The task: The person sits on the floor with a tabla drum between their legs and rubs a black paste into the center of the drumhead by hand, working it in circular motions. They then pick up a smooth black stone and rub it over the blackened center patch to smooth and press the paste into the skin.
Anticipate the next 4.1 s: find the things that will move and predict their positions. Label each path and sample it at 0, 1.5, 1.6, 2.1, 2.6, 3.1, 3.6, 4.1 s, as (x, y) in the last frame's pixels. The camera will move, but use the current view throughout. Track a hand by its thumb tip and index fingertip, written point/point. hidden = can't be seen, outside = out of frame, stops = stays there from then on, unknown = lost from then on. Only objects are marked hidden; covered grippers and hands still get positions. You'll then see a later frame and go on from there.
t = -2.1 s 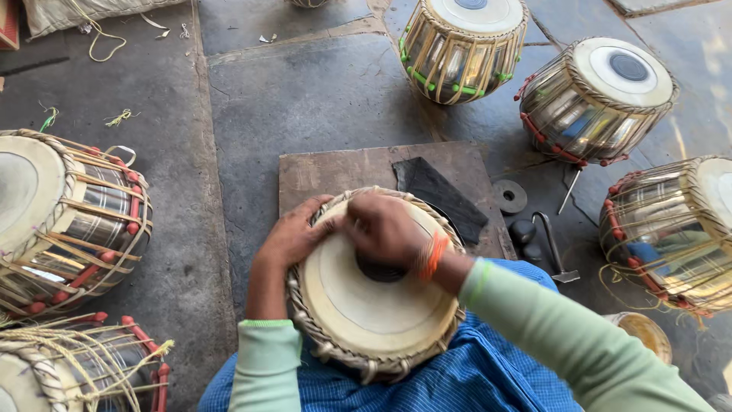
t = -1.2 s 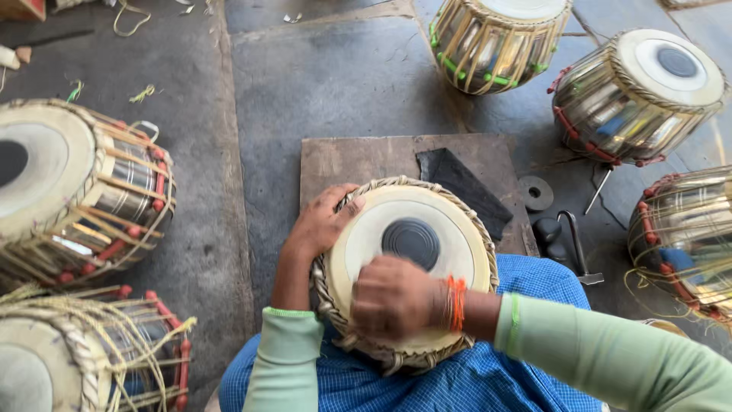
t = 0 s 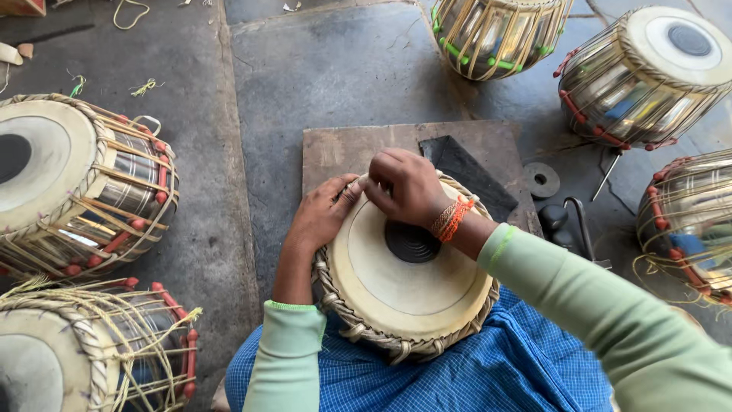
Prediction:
right hand: (372, 212)/(374, 202) (388, 208)/(398, 204) (393, 190)/(405, 189) (398, 226)/(392, 203) (402, 262)/(383, 246) (389, 226)/(390, 210) (375, 253)/(377, 242) (355, 207)/(364, 199)

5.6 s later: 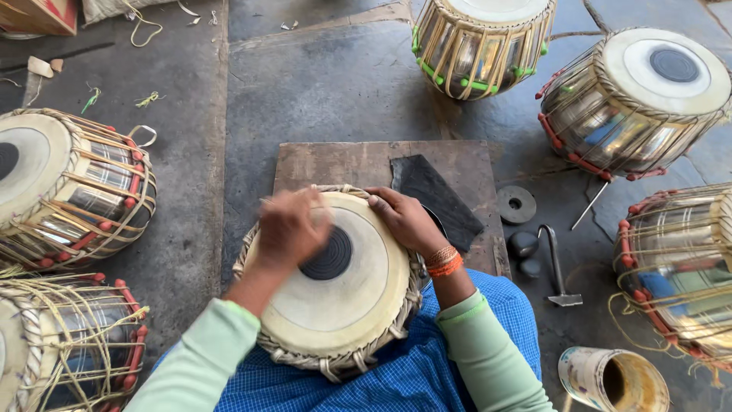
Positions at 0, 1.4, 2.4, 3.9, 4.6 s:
left hand: (338, 223)/(332, 227) (349, 209)/(343, 202) (360, 214)/(355, 196) (385, 223)/(377, 206) (365, 196)/(364, 190)
right hand: (373, 201)/(369, 192) (385, 201)/(376, 193) stops

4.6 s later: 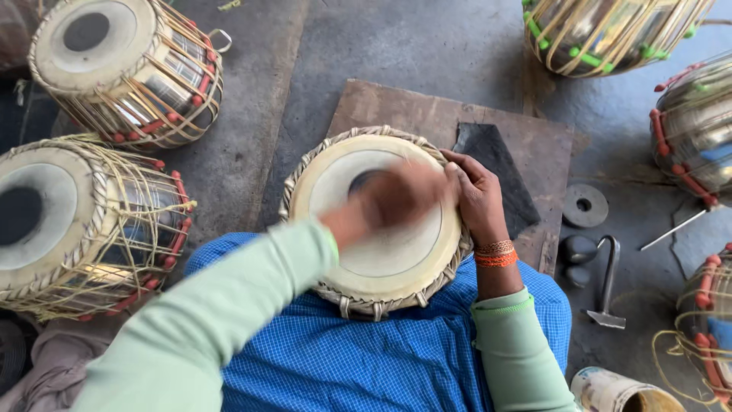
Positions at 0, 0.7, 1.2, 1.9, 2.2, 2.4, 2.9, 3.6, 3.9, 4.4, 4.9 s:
small thin scraping tool: hidden hidden hidden hidden hidden (359, 122) (377, 176) (388, 191) (385, 179) (354, 111) (421, 184)
left hand: (425, 151)/(425, 144) (422, 154)/(430, 146) (446, 171)/(450, 161) (432, 164)/(430, 159) (429, 175)/(426, 170) (415, 164)/(409, 159) (399, 176)/(392, 167) (425, 237)/(411, 220) (421, 206)/(416, 193) (417, 168)/(413, 156) (421, 163)/(421, 153)

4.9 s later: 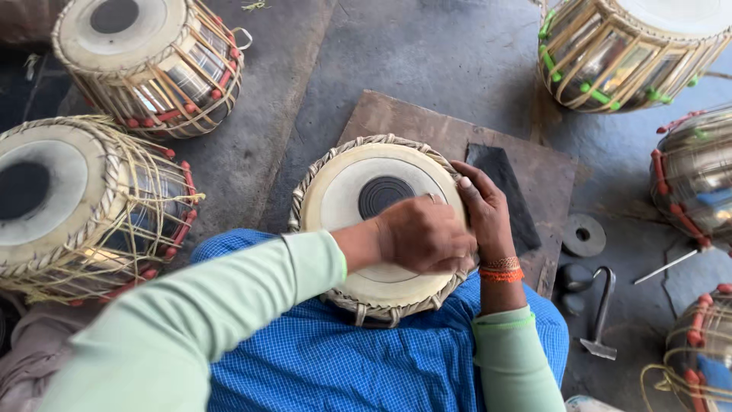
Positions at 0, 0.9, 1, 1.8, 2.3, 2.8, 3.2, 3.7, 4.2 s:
small thin scraping tool: (432, 199) (412, 131) (442, 203) (397, 131) (397, 127) (398, 123) (398, 120) (379, 123) (359, 126)
left hand: (435, 179)/(435, 169) (454, 179)/(446, 172) (449, 174)/(443, 169) (428, 165)/(427, 160) (449, 192)/(450, 187) (452, 192)/(452, 189) (442, 176)/(438, 177) (430, 168)/(431, 166) (409, 173)/(412, 171)

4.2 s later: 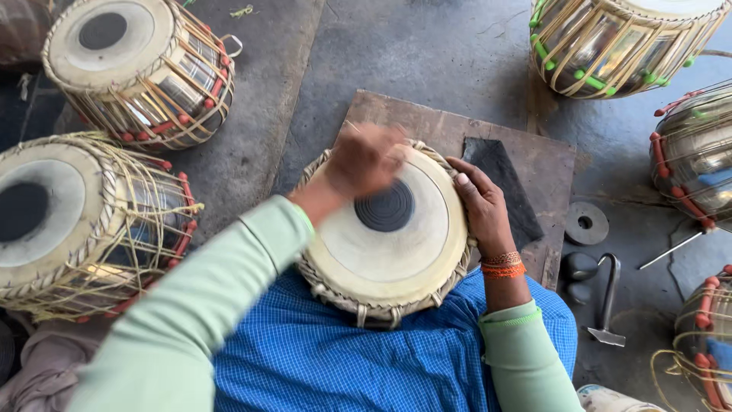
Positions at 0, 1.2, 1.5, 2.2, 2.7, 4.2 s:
small thin scraping tool: (352, 127) (399, 211) (397, 199) (418, 213) (370, 119) hidden
left hand: (405, 171)/(408, 169) (410, 204)/(411, 200) (413, 202)/(414, 196) (424, 205)/(424, 199) (419, 176)/(418, 172) (447, 243)/(433, 234)

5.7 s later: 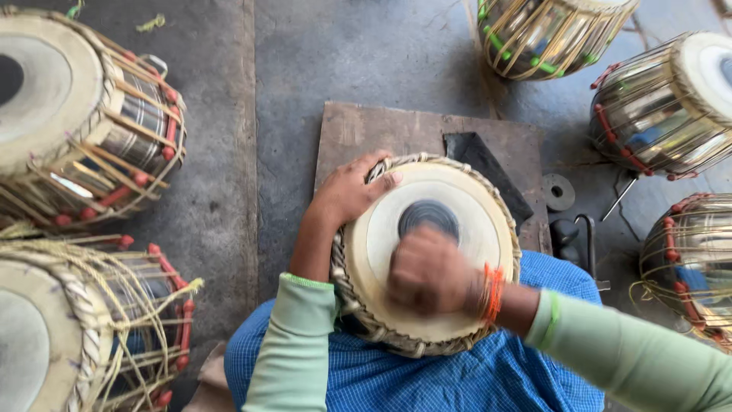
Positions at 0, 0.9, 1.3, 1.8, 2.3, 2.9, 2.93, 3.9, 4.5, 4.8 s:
left hand: (398, 176)/(386, 152) (394, 181)/(379, 157) (391, 185)/(376, 161) (392, 186)/(373, 162) (394, 193)/(372, 161) (394, 199)/(379, 161) (395, 200)/(380, 161) (385, 195)/(374, 163) stops
right hand: (423, 190)/(429, 187) (401, 226)/(422, 225) (409, 233)/(426, 234) (415, 220)/(435, 223) (404, 257)/(419, 255) (405, 236)/(417, 234) (403, 249)/(412, 247) (403, 196)/(415, 196) (395, 221)/(411, 219) (396, 238)/(404, 231)

